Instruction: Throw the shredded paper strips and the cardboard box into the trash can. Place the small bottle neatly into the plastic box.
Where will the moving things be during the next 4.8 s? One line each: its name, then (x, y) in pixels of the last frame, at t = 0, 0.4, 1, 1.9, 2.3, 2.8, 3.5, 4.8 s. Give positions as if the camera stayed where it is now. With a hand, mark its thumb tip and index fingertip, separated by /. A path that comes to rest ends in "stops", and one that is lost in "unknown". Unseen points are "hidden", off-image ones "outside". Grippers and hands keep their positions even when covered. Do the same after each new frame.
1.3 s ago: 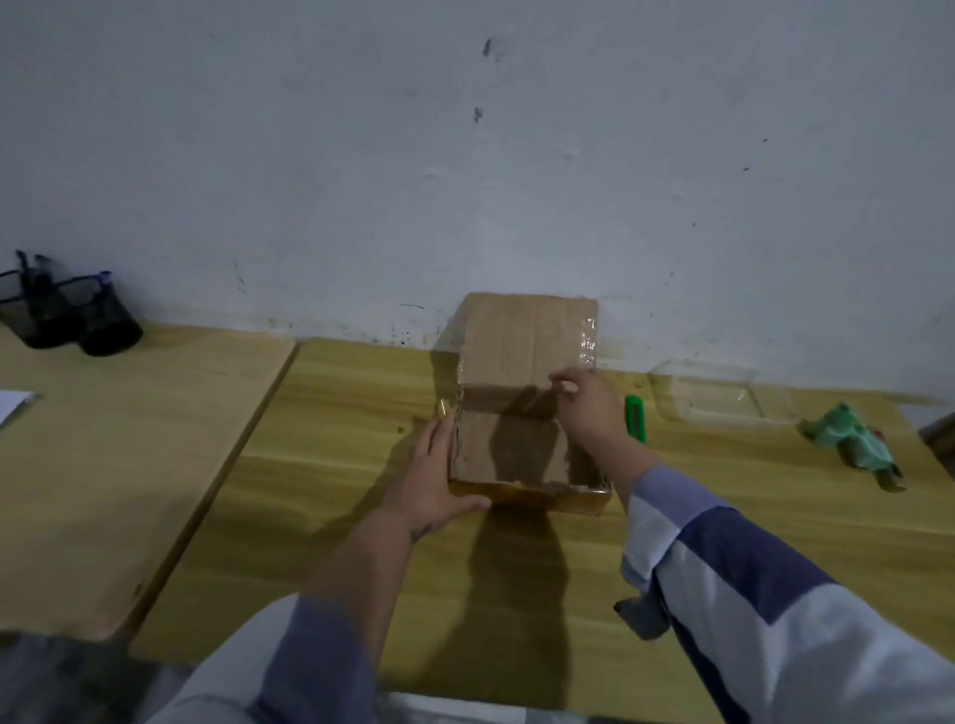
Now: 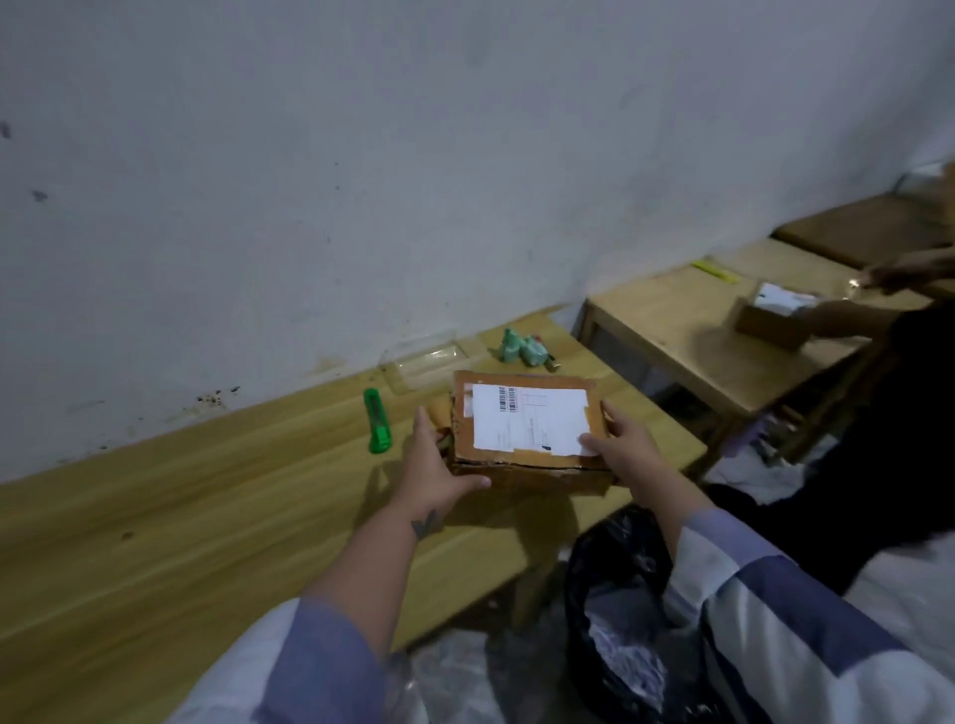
brown cardboard box with white label: (530, 433) (708, 496) (699, 642) (636, 646) (636, 646) (636, 646) hidden hidden
bunch of small mint-green bottles: (525, 349) (525, 349) (525, 349) (525, 349) (525, 349) (525, 349) (524, 346) (441, 343)
left hand: (492, 487)/(418, 403) (718, 558)/(654, 484) (706, 632)/(662, 585) (702, 601)/(680, 573) (647, 513)/(623, 489) (482, 408)/(467, 392) (440, 369)/(391, 353) (449, 380)/(401, 359)
right hand: (581, 435)/(605, 399) (822, 529)/(847, 488) (799, 636)/(809, 637) (761, 604)/(758, 594) (696, 503)/(690, 488) (554, 394)/(549, 387) (532, 355)/(525, 341) (453, 352)/(434, 346)

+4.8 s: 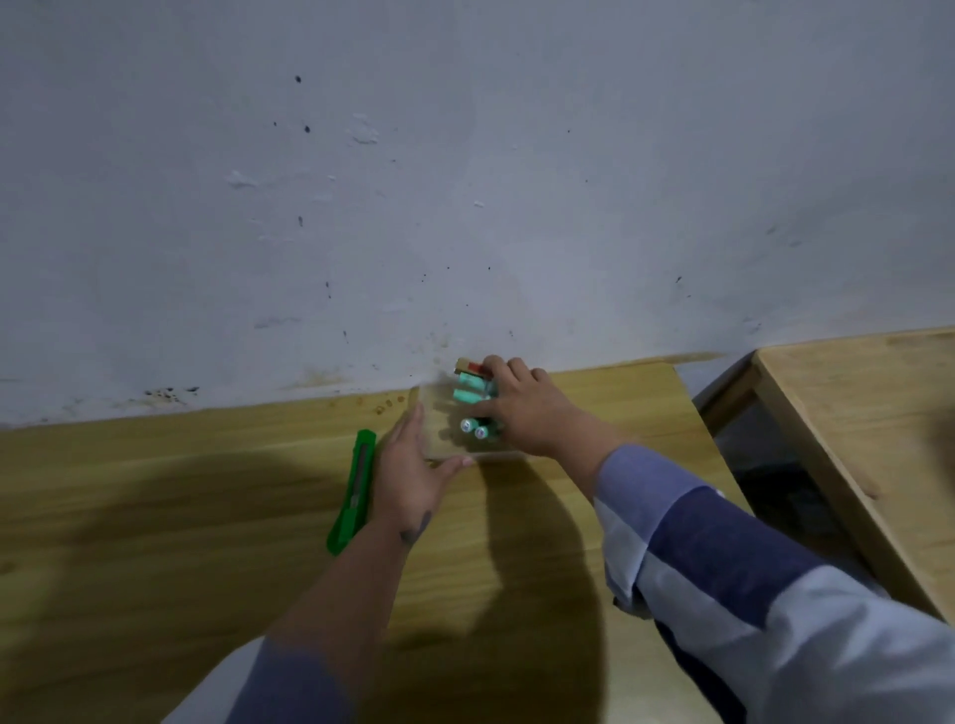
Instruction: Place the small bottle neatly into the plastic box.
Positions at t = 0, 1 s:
right hand: (487, 424)/(465, 399) (467, 422)/(459, 395)

